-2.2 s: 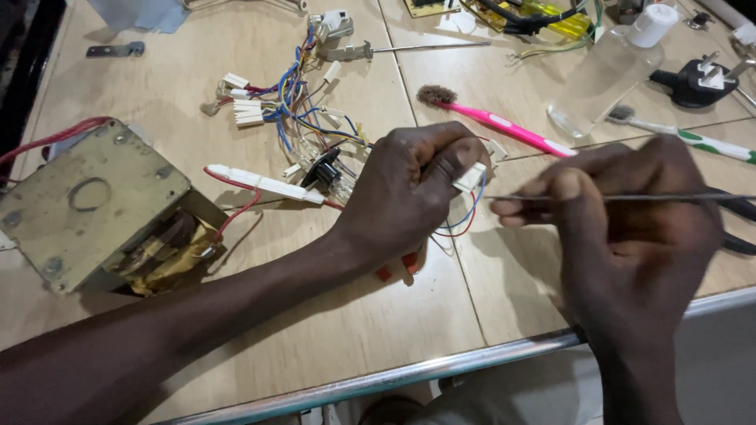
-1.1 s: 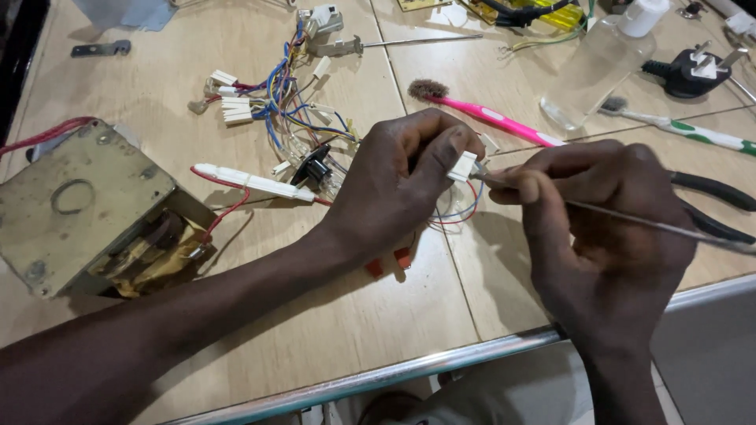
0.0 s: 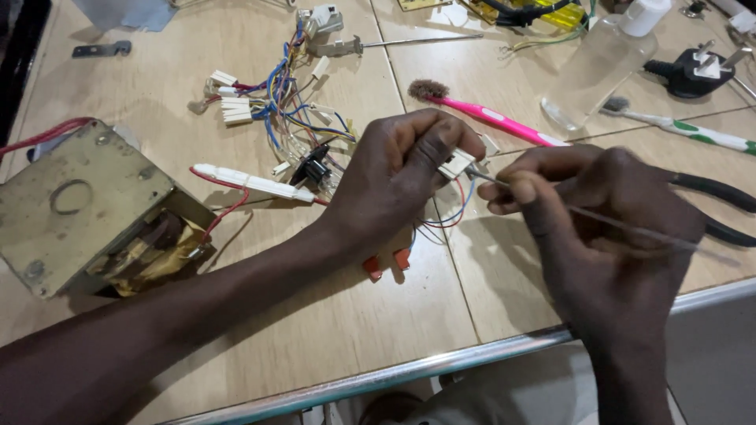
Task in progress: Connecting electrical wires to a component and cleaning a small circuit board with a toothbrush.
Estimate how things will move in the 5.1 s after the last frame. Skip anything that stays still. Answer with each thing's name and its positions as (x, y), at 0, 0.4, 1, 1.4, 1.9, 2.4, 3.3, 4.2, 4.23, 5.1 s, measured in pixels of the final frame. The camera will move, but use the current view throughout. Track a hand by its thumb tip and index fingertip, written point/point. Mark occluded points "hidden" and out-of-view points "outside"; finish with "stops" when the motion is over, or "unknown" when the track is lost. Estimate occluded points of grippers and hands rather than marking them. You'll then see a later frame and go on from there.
multicolored wiring harness with white connectors: (305, 130) (308, 133) (309, 132) (309, 131) (310, 128) (309, 130) (308, 127) (315, 136) (315, 136) (321, 139)
long thin metal needle tool: (605, 220) (624, 175) (644, 173) (645, 192) (649, 213) (653, 209) (631, 181) (541, 181) (540, 183) (552, 185)
left hand: (459, 120)/(480, 156) (487, 175)/(513, 149) (474, 165)/(514, 143) (481, 172)/(518, 140) (479, 175)/(514, 145) (482, 161)/(504, 131) (475, 166)/(508, 123) (475, 171)/(507, 138) (475, 169)/(506, 138) (460, 186)/(513, 159)
right hand: (515, 165)/(546, 216) (520, 136)/(517, 169) (605, 125)/(569, 156) (596, 144)/(567, 178) (558, 161)/(546, 184) (607, 155)/(582, 182) (636, 149)/(619, 155) (510, 187)/(495, 201) (510, 188)/(491, 199) (515, 185)/(522, 215)

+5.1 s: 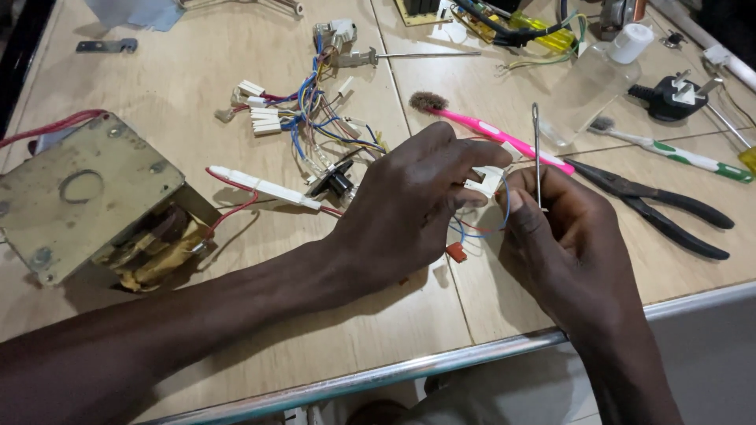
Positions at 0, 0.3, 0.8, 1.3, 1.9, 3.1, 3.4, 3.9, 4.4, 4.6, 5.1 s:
multicolored wiring harness with white connectors: (324, 139) (326, 139) (323, 142) (323, 143) (327, 143) (324, 147) (323, 146) (315, 145) (305, 142) (305, 139) (307, 136)
long thin metal needle tool: (539, 191) (541, 191) (537, 193) (523, 197) (605, 230) (632, 255) (630, 250) (628, 250) (623, 191) (623, 194) (620, 205)
left hand: (454, 190)/(504, 165) (464, 184)/(500, 160) (471, 195)/(505, 163) (514, 211)/(518, 178) (448, 222)/(520, 206) (483, 225)/(534, 208) (492, 229)/(533, 212) (452, 241)/(519, 226) (433, 251)/(482, 237) (437, 251)/(482, 236) (438, 251)/(473, 239)
right hand: (505, 190)/(511, 219) (504, 191)/(514, 221) (503, 195)/(509, 220) (490, 203)/(468, 198) (711, 203)/(612, 222) (651, 250)/(574, 235) (652, 243)/(578, 229) (631, 237)/(556, 237) (576, 172)/(519, 219) (576, 169)/(523, 211) (538, 200)/(500, 229)

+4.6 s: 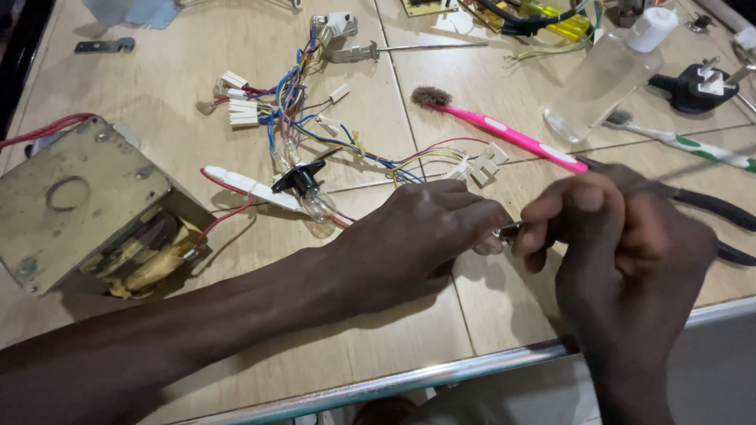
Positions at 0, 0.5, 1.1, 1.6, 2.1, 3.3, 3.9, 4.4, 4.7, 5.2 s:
multicolored wiring harness with white connectors: (301, 136) (303, 133) (309, 135) (307, 133) (304, 130) (296, 126) (288, 121) (285, 125) (287, 127) (414, 188)
long thin metal needle tool: (644, 195) (640, 207) (634, 223) (511, 223) (506, 215) hidden (492, 161) (476, 165) (470, 180) (514, 195)
left hand: (441, 252)/(488, 237) (441, 253)/(479, 241) (491, 232)/(481, 230) (463, 243)/(470, 233) (463, 233)/(460, 232) (459, 179)/(474, 198) (440, 114)/(480, 105) (433, 117)/(458, 111) (416, 101)/(451, 118) outside
right hand: (590, 168)/(531, 212) (548, 201)/(507, 231) (705, 218)/(668, 179) (612, 242)/(568, 234) (620, 203)/(632, 210) unknown

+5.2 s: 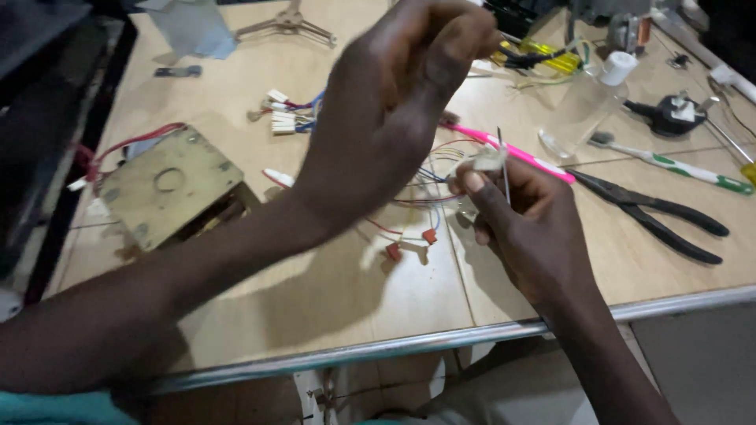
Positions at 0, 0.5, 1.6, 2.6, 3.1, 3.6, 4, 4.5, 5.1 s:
multicolored wiring harness with white connectors: (428, 177) (375, 162) (228, 58) (211, 104) stops
long thin metal needle tool: (506, 183) (555, 189) (564, 185) (564, 191) (566, 188) (563, 188) (550, 190) (546, 182) (542, 184)
metal transformer with red leads and white fuse holder: (175, 191) (175, 191) (175, 191) (183, 201) (141, 192) (130, 236) (128, 194) stops
small circuit board with yellow capacitor: hidden (502, 35) (502, 35) (502, 35) (502, 35) (502, 35) (502, 35) (484, 28) (456, 29)
left hand: (473, 38)/(484, 41) (377, 197)/(390, 128) (235, 89)/(234, 45) (305, 216)/(323, 176) (261, 222)/(280, 198) (256, 224)/(270, 193) (448, 9)/(451, 21) outside outside
right hand: (468, 172)/(457, 181) (513, 184)/(494, 191) (518, 190)/(502, 210) (516, 190)/(501, 209) (520, 191)/(502, 211) (516, 189)/(502, 211) (504, 192)/(490, 216) (503, 184)/(490, 210) (501, 185)/(486, 204)

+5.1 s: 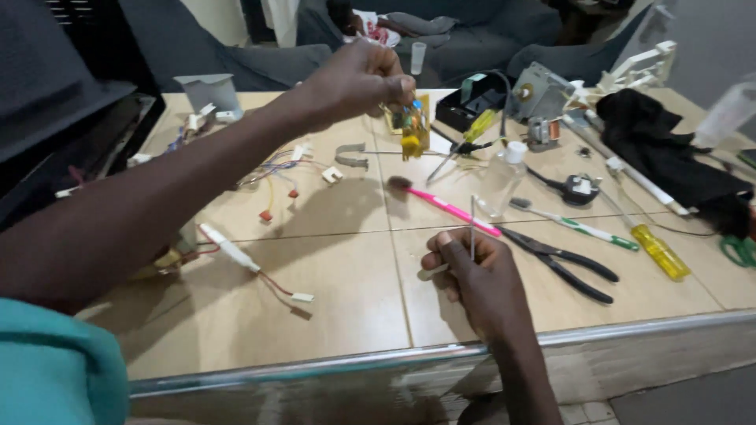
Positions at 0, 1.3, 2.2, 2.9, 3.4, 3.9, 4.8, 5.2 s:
long thin metal needle tool: (472, 234) (478, 255) (470, 237) (475, 255) (482, 241) (462, 258) (438, 261) (434, 267)
small circuit board with yellow capacitor: (409, 125) (421, 242) (409, 245) (379, 266) (354, 262) (373, 290) (366, 280) (367, 282)
left hand: (418, 86)/(398, 98) (398, 239)/(409, 205) (383, 235)/(403, 220) (371, 248)/(397, 229) (346, 237)/(367, 219) (373, 314)/(371, 269) (363, 300)/(372, 261) (362, 299)/(373, 263)
right hand: (443, 234)/(433, 249) (462, 231)/(448, 246) (445, 235)/(436, 259) (496, 217)/(454, 263) (458, 238)/(449, 252) (434, 259)/(445, 262) (406, 266)/(412, 263) (396, 267)/(392, 276)

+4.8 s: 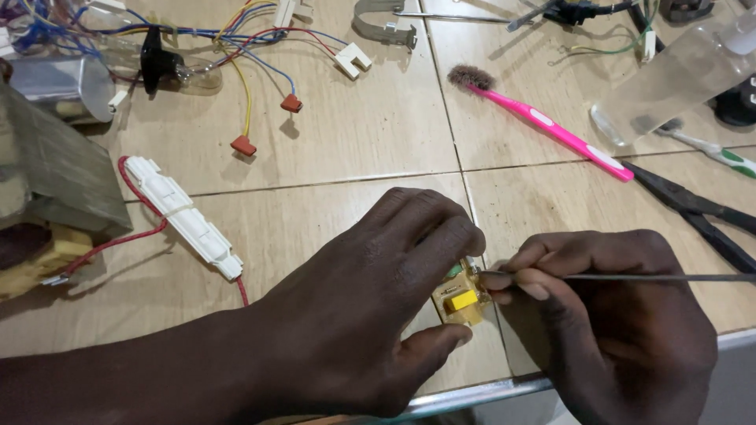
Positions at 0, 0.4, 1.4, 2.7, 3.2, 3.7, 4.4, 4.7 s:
long thin metal needle tool: (620, 277) (612, 290) (562, 350) (613, 277) (513, 312) (520, 289) (554, 299) (556, 295)
left hand: (463, 338)/(477, 264) (462, 336)/(475, 264) (457, 332)/(475, 257) (465, 340)/(469, 272) (467, 335)/(467, 282) (465, 336)/(479, 261) (459, 342)/(495, 200) (457, 337)/(492, 205)
right hand: (539, 271)/(551, 266) (517, 272)/(505, 282) (534, 331)/(509, 311) (535, 291)/(557, 289) (523, 348)/(506, 319) (520, 309)/(504, 271) (477, 271)/(470, 254) (504, 240)/(493, 237)

